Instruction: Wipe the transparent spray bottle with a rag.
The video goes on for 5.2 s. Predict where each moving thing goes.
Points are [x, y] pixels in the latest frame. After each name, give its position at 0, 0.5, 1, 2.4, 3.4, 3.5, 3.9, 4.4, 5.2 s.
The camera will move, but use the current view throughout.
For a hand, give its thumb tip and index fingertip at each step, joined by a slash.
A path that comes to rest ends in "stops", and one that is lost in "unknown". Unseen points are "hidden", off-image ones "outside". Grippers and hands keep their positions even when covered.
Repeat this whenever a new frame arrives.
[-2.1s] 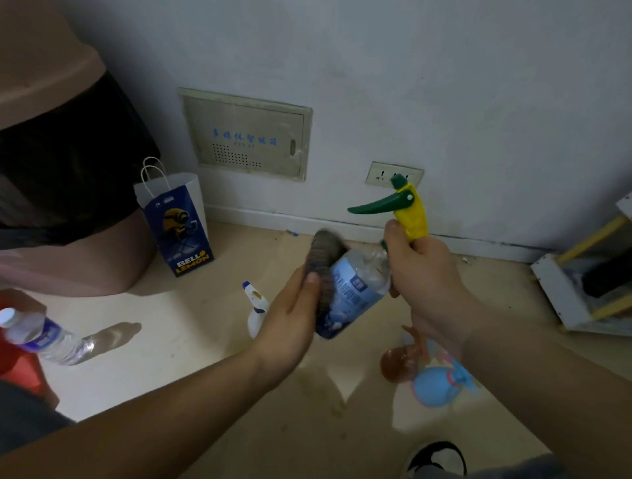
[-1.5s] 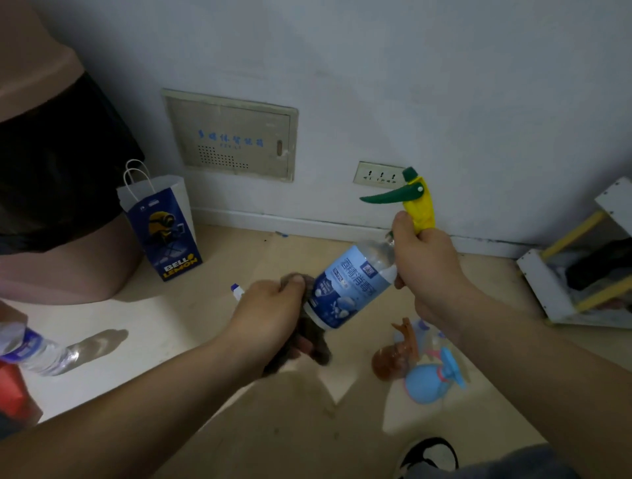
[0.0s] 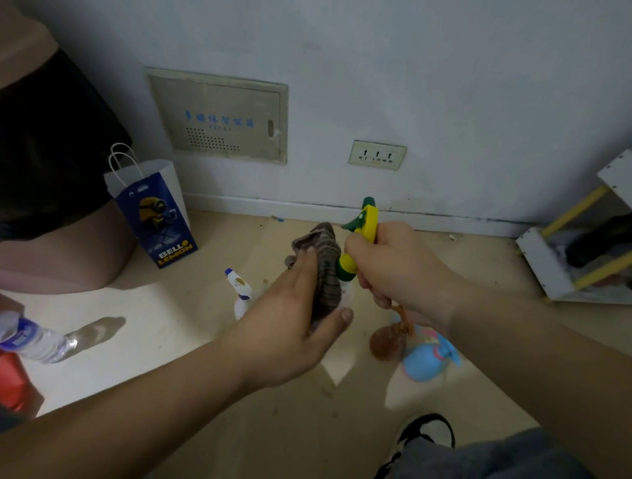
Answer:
transparent spray bottle with yellow-green trigger: [346, 281] [348, 261] [323, 276] [319, 278] [320, 320] [321, 324] [336, 310] [336, 308] [356, 311]
gray striped rag: [323, 269] [330, 280] [299, 282] [263, 298] [278, 354] [265, 372] [288, 318] [304, 325] [330, 287]
left hand: [347, 307]/[327, 244] [327, 300]/[309, 279] [309, 275]/[311, 245] [259, 285]/[266, 286] [305, 310]/[314, 315] [294, 337]/[295, 345] [333, 243]/[333, 285] [329, 281]/[336, 302] [338, 272]/[360, 273]
right hand: [353, 243]/[360, 262] [348, 247]/[361, 250] [338, 249]/[343, 255] [359, 252]/[366, 268] [340, 263]/[326, 267] [346, 262]/[332, 267] [341, 283]/[335, 286] [327, 264]/[334, 301] [340, 289]/[333, 273]

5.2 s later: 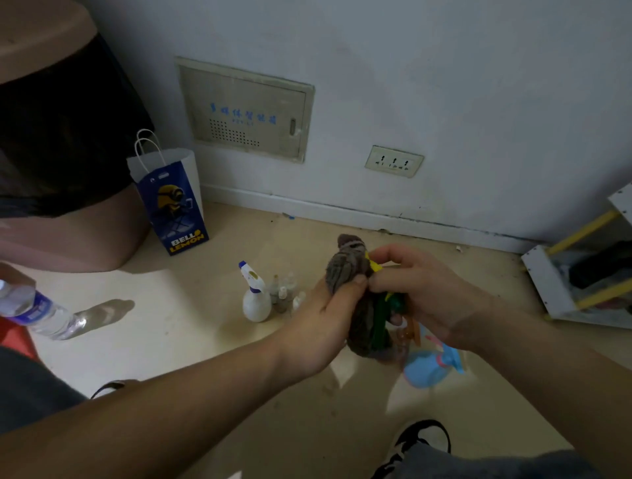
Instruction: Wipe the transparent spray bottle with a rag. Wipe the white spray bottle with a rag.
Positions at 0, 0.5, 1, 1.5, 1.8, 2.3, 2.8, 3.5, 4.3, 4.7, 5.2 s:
transparent spray bottle with yellow-green trigger: [383, 311] [366, 309] [388, 329] [409, 389] [407, 394] [410, 396] stops
white spray bottle with blue trigger: [255, 296] [255, 296] [255, 296] [255, 296] [255, 296] [255, 296] [255, 296] [254, 297] [264, 307] [282, 300] [336, 344]
gray striped rag: [355, 286] [349, 270] [343, 328] [348, 357] [343, 375] [332, 385] [313, 372] [226, 324] [220, 317] [232, 282] [358, 263]
left hand: [366, 273]/[384, 276] [368, 260]/[375, 287] [356, 284]/[358, 306] [367, 334]/[361, 352] [362, 352]/[356, 368] [343, 362]/[343, 382] [326, 342]/[325, 359] [228, 313]/[229, 317] [222, 306]/[224, 312] [242, 262]/[241, 262] [358, 277]/[356, 274]
right hand: [366, 289]/[357, 274] [361, 261]/[351, 279] [381, 274]/[399, 281] [412, 363]/[424, 364] [416, 371]/[419, 365] [422, 370]/[428, 366] [347, 332]/[354, 341] [247, 293]/[260, 284] [261, 295]/[263, 297] [286, 290]/[296, 291] [332, 306]/[340, 305]

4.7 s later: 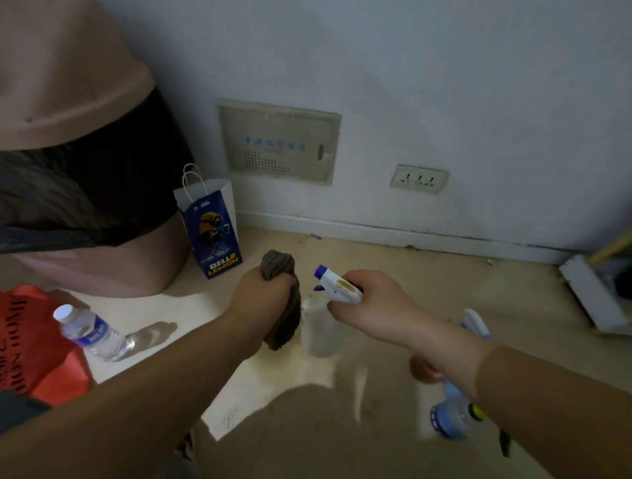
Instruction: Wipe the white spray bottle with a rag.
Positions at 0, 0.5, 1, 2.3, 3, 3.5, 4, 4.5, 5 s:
white spray bottle with blue trigger: [325, 316] [386, 358] [388, 333] [389, 315] [413, 323] [434, 333] [430, 337] [425, 333] [368, 328]
gray striped rag: [283, 299] [412, 275] [367, 233] [400, 234] [371, 175] [384, 222] [389, 226] [394, 236] [391, 251]
left hand: [291, 280]/[291, 280] [416, 287]/[408, 285] [371, 221]/[366, 245] [408, 241]/[399, 234] [373, 174]/[368, 185] [373, 234]/[381, 210] [381, 229]/[385, 225] [396, 244]/[400, 233] [385, 262]/[383, 247]
right hand: [333, 305]/[344, 306] [385, 318]/[392, 316] [371, 284]/[382, 290] [393, 267]/[395, 267] [388, 261]/[404, 282] [395, 262]/[426, 282] [390, 265]/[419, 285] [388, 270]/[415, 286] [401, 268]/[375, 281]

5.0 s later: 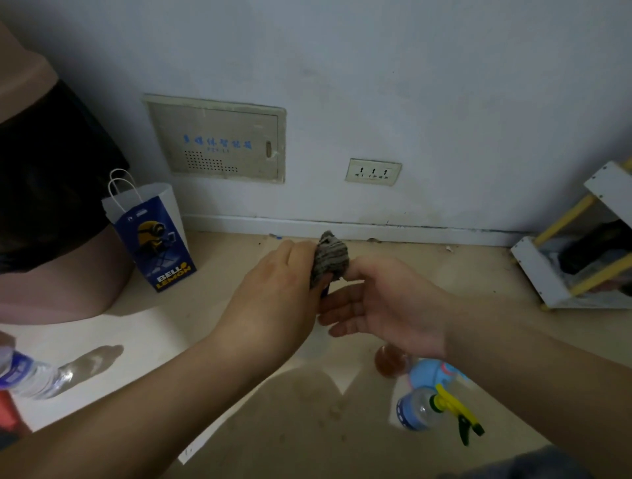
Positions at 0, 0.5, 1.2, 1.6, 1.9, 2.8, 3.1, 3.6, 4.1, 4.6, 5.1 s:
white spray bottle with blue trigger: [316, 341] [352, 263] [300, 263] [297, 268] [339, 277] [351, 268] [370, 285] [340, 275] [335, 285] [335, 297] [331, 293]
gray striped rag: [330, 260] [298, 284] [359, 271] [351, 269] [294, 239] [305, 285] [346, 269] [293, 284] [290, 289] [305, 313] [281, 303]
left hand: [322, 273]/[322, 255] [295, 241]/[307, 258] [357, 296]/[353, 245] [342, 284]/[345, 243] [289, 244]/[296, 251] [305, 284]/[307, 292] [336, 289]/[341, 267] [267, 243]/[271, 255] [266, 255]/[278, 266] [274, 262]/[283, 277] [268, 271]/[273, 281]
right hand: [340, 277]/[316, 293] [366, 261]/[362, 251] [365, 233]/[322, 263] [362, 239]/[323, 258] [374, 241]/[347, 272] [375, 260]/[386, 266] [375, 266]/[371, 279] [369, 251]/[362, 262] [364, 259]/[357, 272] [361, 279]/[350, 286] [375, 275]/[360, 279]

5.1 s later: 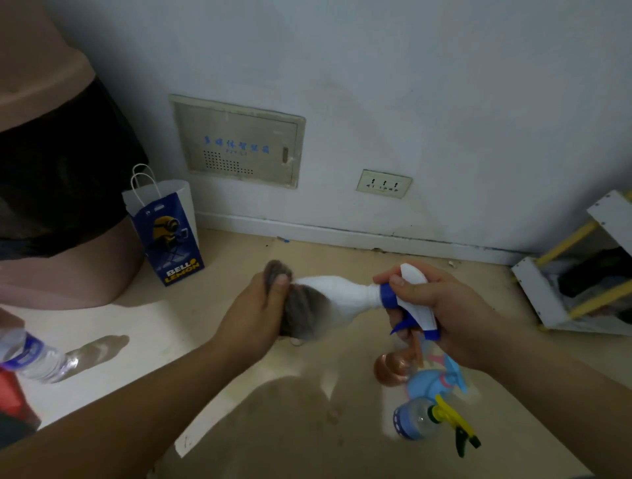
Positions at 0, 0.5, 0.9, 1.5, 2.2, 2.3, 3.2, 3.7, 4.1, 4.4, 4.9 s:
white spray bottle with blue trigger: [348, 298] [387, 301] [354, 269] [347, 274] [337, 307] [338, 317] [362, 302] [370, 309] [345, 334] [339, 336] [336, 358]
gray striped rag: [297, 304] [357, 343] [276, 301] [274, 285] [289, 256] [318, 267] [331, 307] [336, 296] [328, 293] [313, 292] [320, 319]
left hand: [288, 273]/[290, 283] [351, 323]/[349, 282] [273, 260]/[273, 266] [274, 247]/[282, 250] [296, 251]/[302, 256] [331, 272]/[330, 277] [339, 329]/[325, 303] [354, 307]/[351, 285] [328, 300]/[334, 313] [308, 296]/[315, 306] [323, 313]/[334, 333]
right hand: [391, 284]/[375, 287] [365, 284]/[361, 287] [404, 260]/[390, 268] [403, 269]/[383, 271] [370, 307]/[363, 304] [361, 309]/[357, 307] [356, 303]/[349, 321] [374, 304]/[366, 303] [366, 317]/[361, 311] [372, 318]/[362, 311] [373, 327]/[364, 325]

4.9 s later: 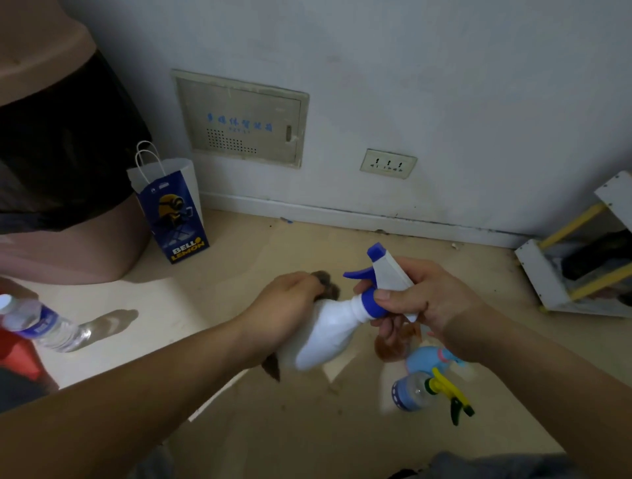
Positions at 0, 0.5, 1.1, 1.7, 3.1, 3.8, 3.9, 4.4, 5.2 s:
white spray bottle with blue trigger: [336, 324] [342, 302] [333, 289] [368, 290] [360, 278] [352, 343] [345, 343] [349, 346] [361, 338]
gray striped rag: [321, 288] [272, 343] [273, 312] [350, 271] [349, 268] [309, 292] [306, 286] [323, 224] [349, 248]
left hand: [323, 283]/[335, 302] [286, 298]/[302, 316] [284, 263]/[285, 276] [355, 276]/[357, 265] [378, 279]/[376, 265] [330, 245]/[341, 248] [331, 245]/[331, 244] [348, 229]/[340, 221] [344, 257]/[355, 230]
right hand: [371, 295]/[362, 293] [392, 284]/[379, 278] [368, 271]/[367, 272] [371, 301]/[368, 286] [366, 250]/[335, 275] [342, 288]/[339, 279] [339, 287]/[337, 276] [338, 283]/[336, 290] [348, 280]/[343, 281]

